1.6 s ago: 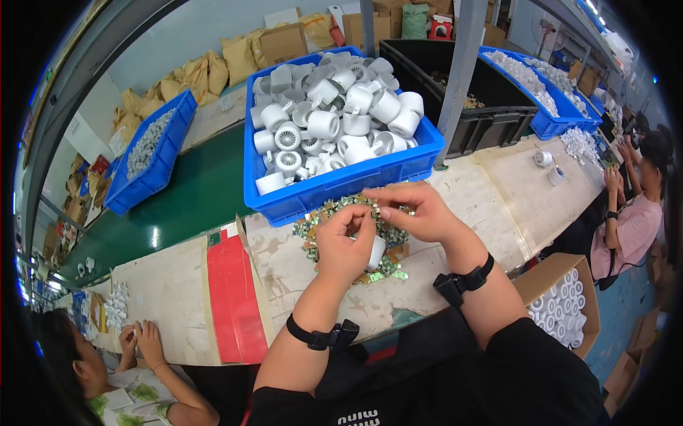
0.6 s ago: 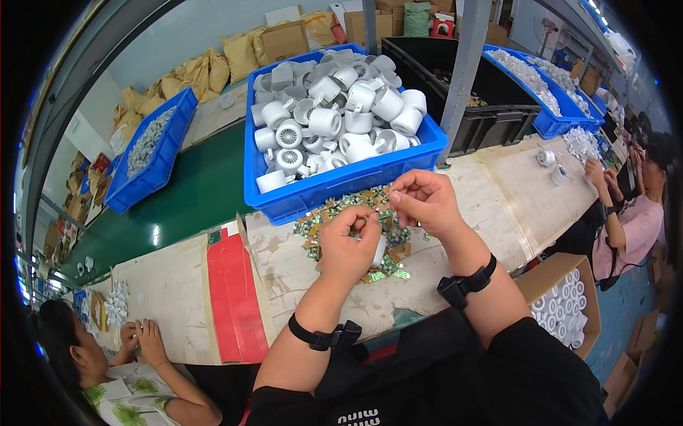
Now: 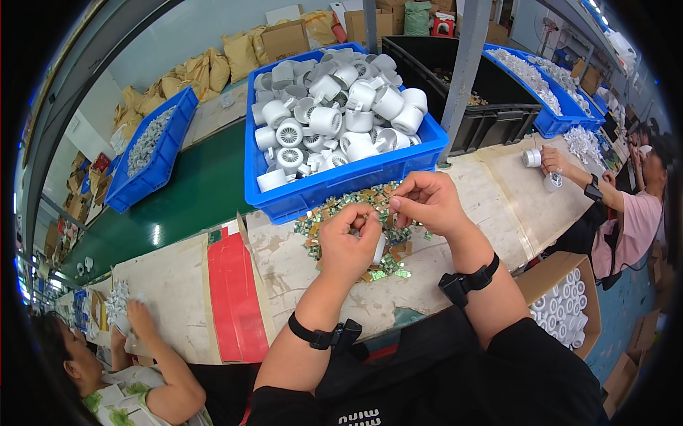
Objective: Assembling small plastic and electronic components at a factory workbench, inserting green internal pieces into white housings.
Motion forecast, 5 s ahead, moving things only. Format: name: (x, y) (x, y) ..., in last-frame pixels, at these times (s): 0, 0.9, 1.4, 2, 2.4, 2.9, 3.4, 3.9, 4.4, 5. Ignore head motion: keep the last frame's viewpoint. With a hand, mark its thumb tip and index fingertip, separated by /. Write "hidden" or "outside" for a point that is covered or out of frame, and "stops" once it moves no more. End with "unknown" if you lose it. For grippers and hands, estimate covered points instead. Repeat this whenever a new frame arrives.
white plastic fan housing: (378, 248) (377, 253) (381, 254) (239, 237) (197, 283) (193, 287) hidden hidden hidden hidden
small green circuit board: (390, 207) (389, 205) (385, 214) (241, 225) hidden hidden hidden hidden hidden hidden
white wired motor insert: hidden (532, 166) (532, 166) (532, 166) (515, 149) (411, 149) (353, 188) (362, 206) hidden hidden
white plastic fan housing: hidden hidden hidden hidden hidden (326, 123) (333, 200) (349, 209) (358, 235) (346, 223)
left hand: (373, 216)/(373, 216) (378, 217)/(376, 215) (376, 221)/(374, 225) (238, 244)/(238, 248) (235, 260)/(217, 246) (329, 142)/(320, 108) (356, 211)/(331, 181) (367, 220)/(345, 193) (344, 205)/(353, 183) (324, 188)/(325, 175)
right hand: (392, 201)/(394, 201) (392, 211)/(397, 214) (389, 214)/(393, 219) (485, 153)/(488, 144) (508, 162)/(518, 147) (405, 164)/(414, 136) (372, 217)/(344, 209) (369, 217)/(362, 183) (368, 224)/(357, 183) (372, 223)/(380, 217)

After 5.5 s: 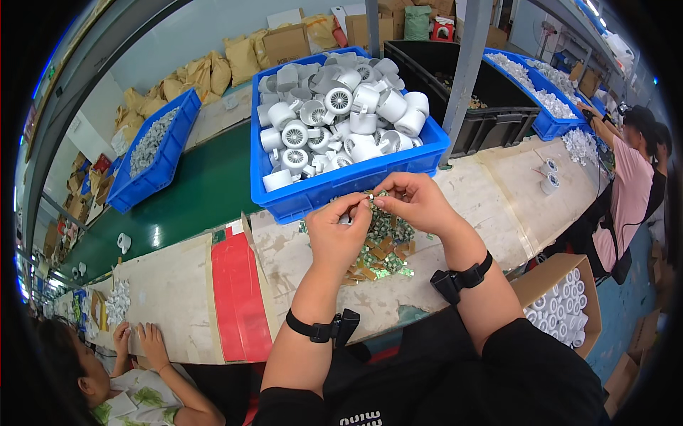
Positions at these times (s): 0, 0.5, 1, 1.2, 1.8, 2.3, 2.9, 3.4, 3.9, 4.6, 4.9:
white plastic fan housing: (348, 220) (351, 220) (350, 223) (351, 223) (357, 229) (360, 231) (340, 223) (197, 267) (195, 269) (195, 269) hidden
small green circuit board: (372, 198) (376, 201) (381, 202) (379, 206) (379, 201) (376, 199) (363, 204) (219, 237) (223, 251) (223, 251) hidden
white wired motor insert: (550, 184) (550, 184) (550, 184) (550, 184) (550, 184) (550, 184) (550, 184) (550, 177) (412, 147) (355, 199) (361, 200)
white plastic fan housing: (337, 100) (337, 100) (337, 100) (337, 100) (337, 100) (337, 100) (337, 100) (337, 100) (335, 101) (337, 205) (350, 203)
left hand: (363, 202)/(364, 197) (370, 206)/(368, 200) (373, 208)/(374, 207) (371, 211)/(371, 212) (372, 215)/(373, 214) (365, 210)/(364, 210) (349, 208)/(348, 210) (231, 262)/(212, 248) (329, 110)/(319, 86) (316, 198)/(339, 197) (327, 203)/(347, 204)
right hand: (377, 200)/(377, 197) (384, 196)/(380, 199) (387, 196)/(392, 207) (380, 202)/(384, 210) (381, 195)/(382, 205) (376, 199)/(379, 210) (368, 202)/(360, 199) (538, 180)/(554, 163) (408, 157)/(411, 133) (356, 217)/(351, 180) (354, 233)/(347, 179)

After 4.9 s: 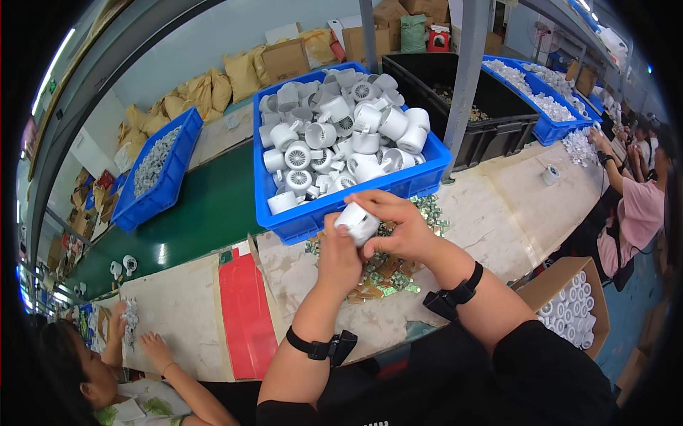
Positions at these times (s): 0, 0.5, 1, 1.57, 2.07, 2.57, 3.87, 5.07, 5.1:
white plastic fan housing: (354, 224) (363, 241) (349, 245) (366, 261) (361, 259) (357, 254) (214, 288) stops
small green circuit board: hidden hidden hidden (368, 214) (365, 219) (368, 217) hidden (232, 258) (232, 258)
white wired motor insert: (551, 175) (551, 175) (551, 175) (551, 175) (551, 175) (551, 175) (506, 153) (367, 222) (368, 224)
left hand: (333, 224)/(352, 223) (345, 222)/(354, 216) (329, 210)/(331, 203) (364, 225)/(366, 222) (359, 225)/(361, 226) (361, 224)/(360, 222) (275, 219)/(262, 205) (365, 239)/(345, 204) (366, 240)/(346, 204)
right hand: (359, 252)/(351, 200) (365, 259)/(356, 215) (392, 255)/(386, 249) (375, 213)/(373, 205) (372, 225)/(370, 216) (373, 219)/(373, 216) (510, 160)/(516, 148) (377, 231)/(361, 200) (377, 233)/(362, 201)

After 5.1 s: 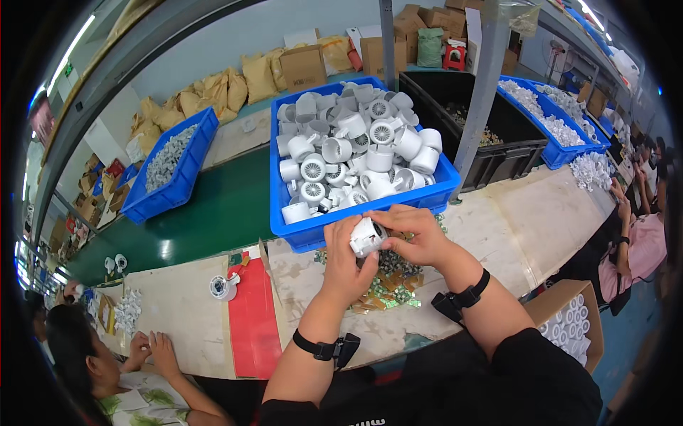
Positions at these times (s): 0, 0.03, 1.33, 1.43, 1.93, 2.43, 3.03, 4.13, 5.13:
white plastic fan housing: (363, 237) (363, 238) (357, 262) (359, 263) (356, 260) (353, 259) (360, 264) (285, 283) (215, 298)
small green circuit board: hidden hidden hidden hidden (382, 223) (373, 238) (378, 241) hidden (227, 275)
left hand: (372, 253)/(356, 218) (372, 253)/(356, 218) (339, 227)/(341, 223) (343, 228)/(345, 224) (368, 239)/(371, 239) (368, 242)/(368, 243) (369, 242)/(370, 242) (287, 269)/(282, 277) (380, 149)/(365, 130)
right hand: (384, 246)/(371, 215) (384, 248)/(372, 216) (396, 259)/(390, 250) (398, 262)/(393, 251) (384, 219)/(383, 214) (378, 233)/(380, 230) (381, 231)/(387, 235) (369, 236)/(364, 231) (554, 204)/(575, 188)

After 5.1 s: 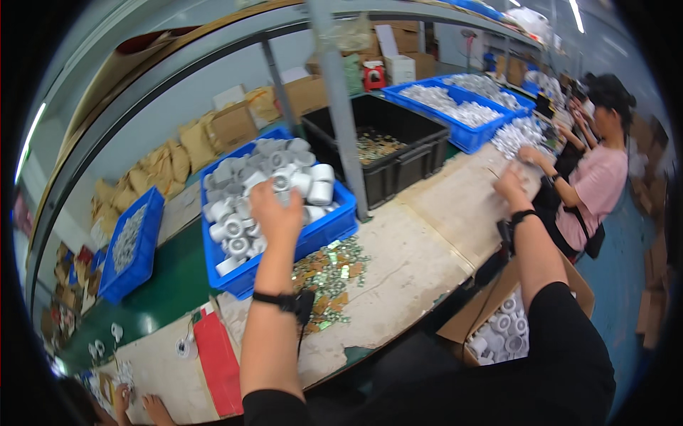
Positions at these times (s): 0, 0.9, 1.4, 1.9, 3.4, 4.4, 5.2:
white wired motor insert: (513, 173) (311, 256) (308, 264) (318, 272) hidden hidden hidden
white plastic fan housing: (280, 186) (292, 273) (290, 271) (300, 276) (296, 289) (307, 293) (213, 308)
left hand: (291, 192)/(275, 179) (321, 282)/(292, 255) (315, 277)/(298, 253) (311, 274)/(294, 246) (312, 271)/(312, 270) (323, 279)/(324, 281) (228, 318)/(220, 307)
right hand: (496, 186)/(516, 163) (318, 274)/(306, 244) (316, 278)/(298, 251) (321, 261)/(309, 249) (320, 260)/(323, 263) (328, 273)/(332, 275) (313, 242)/(314, 258)

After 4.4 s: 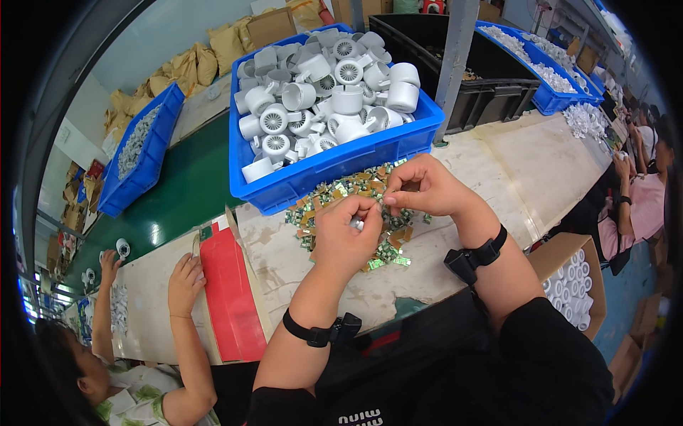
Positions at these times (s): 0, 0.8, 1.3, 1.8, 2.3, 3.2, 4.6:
white plastic fan housing: (357, 225) (219, 234) (203, 271) stops
small green circuit board: (382, 200) hidden hidden hidden hidden hidden (236, 258)
cardboard box of white housings: (559, 285) (559, 285) (559, 285) (539, 305) (540, 297) (536, 286) (544, 283)
left hand: (373, 208)/(374, 210) (235, 246)/(226, 232) (330, 278)/(332, 263) (508, 288)/(497, 283) (492, 290)/(482, 286) (506, 266)/(498, 265) (137, 324)/(136, 316)
right hand: (387, 202)/(391, 204) (370, 157)/(364, 179) (584, 289)/(595, 283) (570, 336)/(576, 334) (582, 315)/(587, 307) (578, 307)/(582, 300) (542, 273)/(545, 273)

